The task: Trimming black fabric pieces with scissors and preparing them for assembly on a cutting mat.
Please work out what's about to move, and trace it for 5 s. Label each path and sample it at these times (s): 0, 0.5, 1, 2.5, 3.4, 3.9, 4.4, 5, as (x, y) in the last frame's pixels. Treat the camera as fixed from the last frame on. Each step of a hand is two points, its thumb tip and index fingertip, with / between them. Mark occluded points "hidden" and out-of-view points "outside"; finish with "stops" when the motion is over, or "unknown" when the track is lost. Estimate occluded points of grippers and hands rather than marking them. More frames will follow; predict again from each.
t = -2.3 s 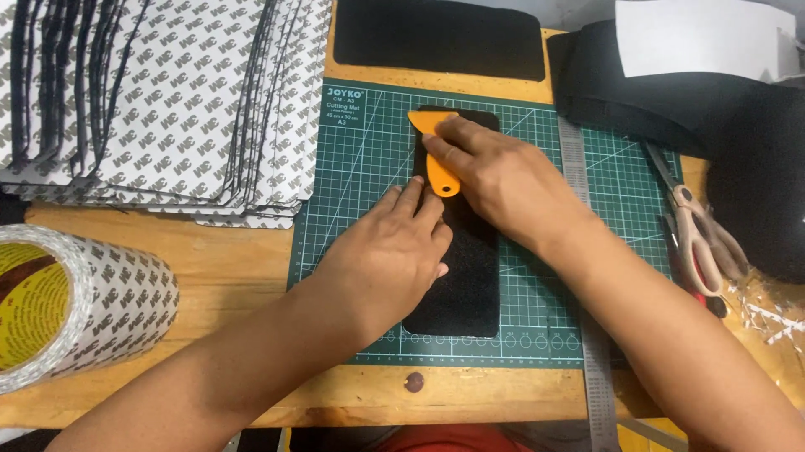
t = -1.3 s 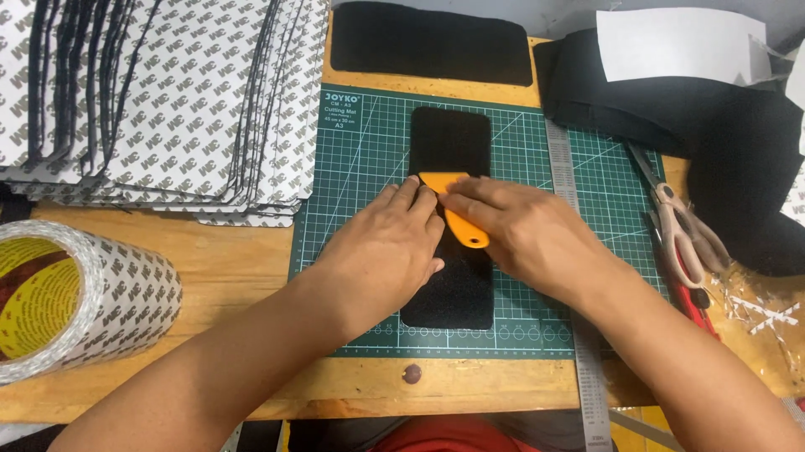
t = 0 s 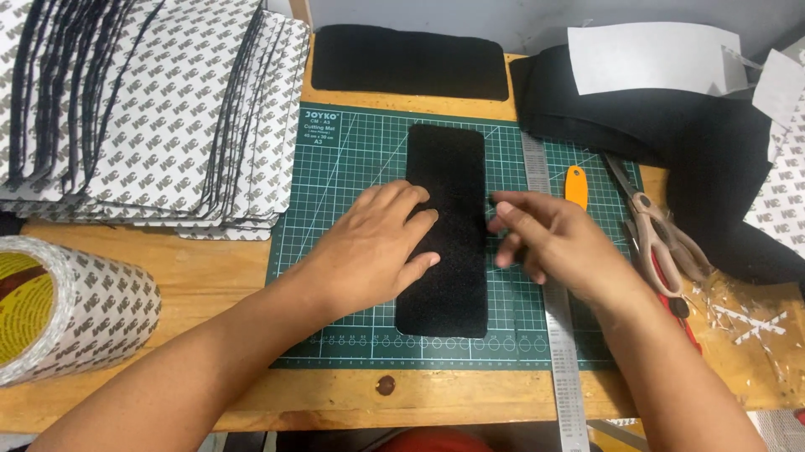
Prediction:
black fabric piece with white 3M backing: (445, 231) (449, 230) (449, 218) (466, 200) (464, 188) (358, 128) (151, 110) (151, 110)
left hand: (431, 257)/(429, 220) (436, 256)/(433, 222) (441, 228)/(451, 220) (417, 193)/(427, 192) (398, 163)/(419, 169) (419, 204)/(425, 200) (407, 208)/(402, 219) (405, 190)/(410, 186)
right hand: (501, 203)/(494, 195) (519, 193)/(490, 198) (484, 232)/(461, 221) (518, 200)/(519, 155) (516, 204)/(509, 178) (413, 117)/(407, 103) (198, 80)/(215, 47) (331, 74)/(323, 63)

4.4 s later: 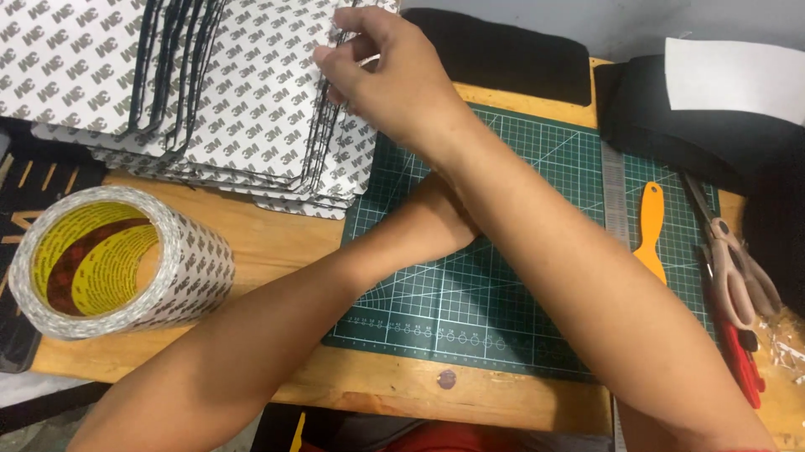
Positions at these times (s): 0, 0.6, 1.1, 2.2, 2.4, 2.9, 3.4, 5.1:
left hand: (490, 206)/(482, 216) (497, 188)/(498, 183) (454, 131)/(427, 86) (480, 194)/(467, 172) (480, 198)/(470, 173) (479, 261)/(468, 201) (448, 370)/(435, 295) (216, 322)/(7, 304)
right hand: (319, 52)/(330, 20) (450, 60)/(440, 48) (491, 107)/(484, 105) (590, 306)/(598, 249) (594, 349)/(604, 286) (614, 344)/(620, 290) (631, 354)/(651, 303) (650, 362)/(675, 319)

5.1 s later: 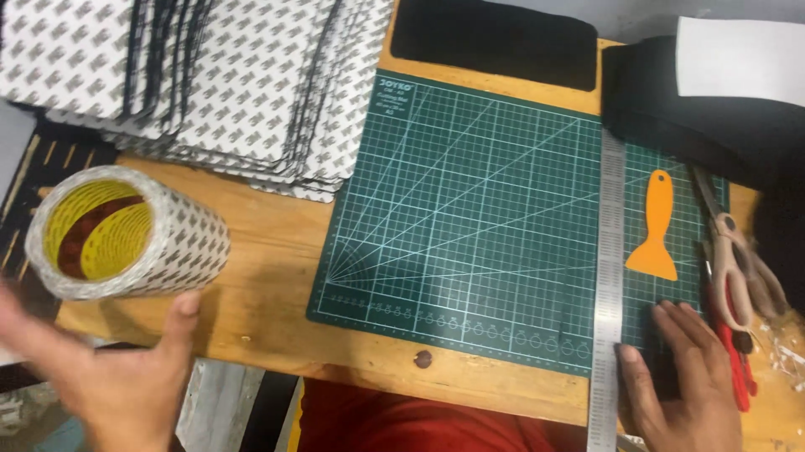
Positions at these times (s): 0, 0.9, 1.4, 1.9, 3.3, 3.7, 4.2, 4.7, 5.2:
wide roll of 3M double-sided tape: (123, 234) (464, 209) (500, 178) (502, 180) (499, 180) (489, 180) (489, 180) (489, 181) (483, 184)
left hand: (194, 291)/(3, 264) (469, 290)/(419, 121) (490, 244)/(447, 98) (473, 219)/(464, 123) (472, 244)/(462, 123) (481, 250)/(444, 107) (482, 250)/(453, 112) (480, 246)/(458, 117) (456, 175)/(459, 110)
right hand: (627, 353)/(656, 311) (583, 216)/(570, 152) (579, 189)/(553, 154) (505, 245)/(591, 126) (562, 200)/(559, 140) (553, 214)/(567, 155) (585, 211)/(552, 197) (560, 217)/(559, 213) (545, 223)/(557, 210)

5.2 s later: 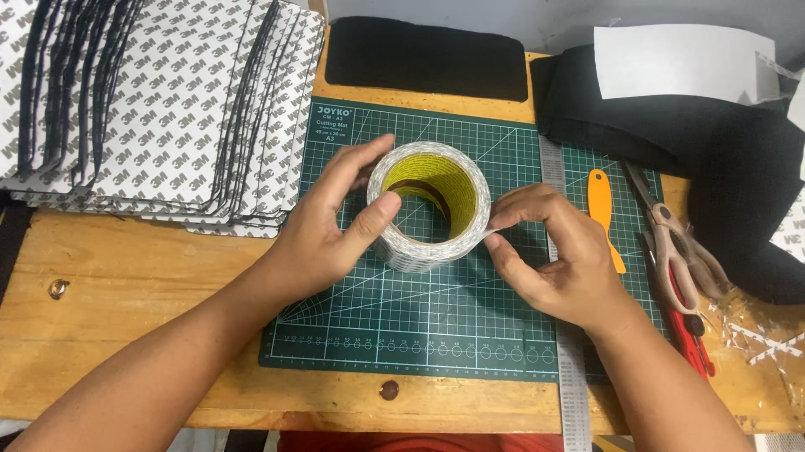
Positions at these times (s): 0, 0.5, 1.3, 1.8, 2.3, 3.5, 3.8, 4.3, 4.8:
wide roll of 3M double-sided tape: (426, 206) (425, 205) (402, 227) (393, 239) (340, 279) (260, 308) stops
steel ruler: (569, 339) (569, 339) (569, 339) (569, 339) (569, 339) (569, 339) (569, 339) (564, 305) (582, 311)
left hand: (393, 202)/(393, 136) (399, 205)/(400, 145) (365, 207)/(380, 160) (351, 281)/(349, 258) (309, 323)/(287, 276) (221, 344)/(187, 279) (219, 351)/(186, 279) stops
right hand: (490, 239)/(499, 225) (486, 242)/(491, 234) (496, 259)/(504, 259) (489, 318)/(496, 298) (502, 331)/(493, 330) (528, 356)/(517, 332) (553, 375)/(532, 345) (576, 451)/(562, 401) outside/(563, 427)

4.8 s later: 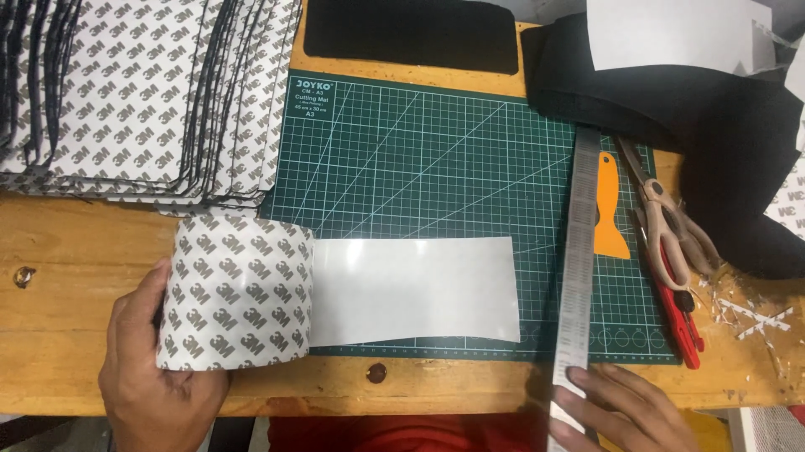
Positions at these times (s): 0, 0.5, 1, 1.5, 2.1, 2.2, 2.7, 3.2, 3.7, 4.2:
orange plastic scraper: (608, 207) (608, 207) (608, 207) (608, 207) (633, 212) (637, 217) (642, 225) stops
wide roll of 3M double-sided tape: (237, 293) (241, 289) (244, 295) (245, 293) (244, 291) (243, 293) (244, 295) (247, 284) (270, 267) (225, 268)
steel ruler: (575, 289) (459, 268) (479, 124) (456, 119) (493, 120) stops
beige-handled scissors: (663, 211) (663, 211) (663, 211) (663, 211) (655, 178) (652, 174) (673, 222) stops
left hand: (196, 341)/(158, 267) (205, 336)/(163, 266) (207, 339)/(165, 266) (210, 333)/(169, 263) (211, 324)/(167, 262) (209, 324)/(167, 262) (212, 323)/(164, 265) (209, 320)/(168, 260) (219, 304)/(199, 242) (189, 300)/(126, 245)
right hand: (563, 446)/(554, 405) (443, 306)/(436, 261) (357, 121)/(322, 87) (459, 134)/(466, 102) (636, 237)/(625, 205) (644, 242)/(630, 212) (594, 288)/(587, 273) (532, 309)/(524, 308) (555, 301)/(548, 306) (578, 294)/(571, 304)

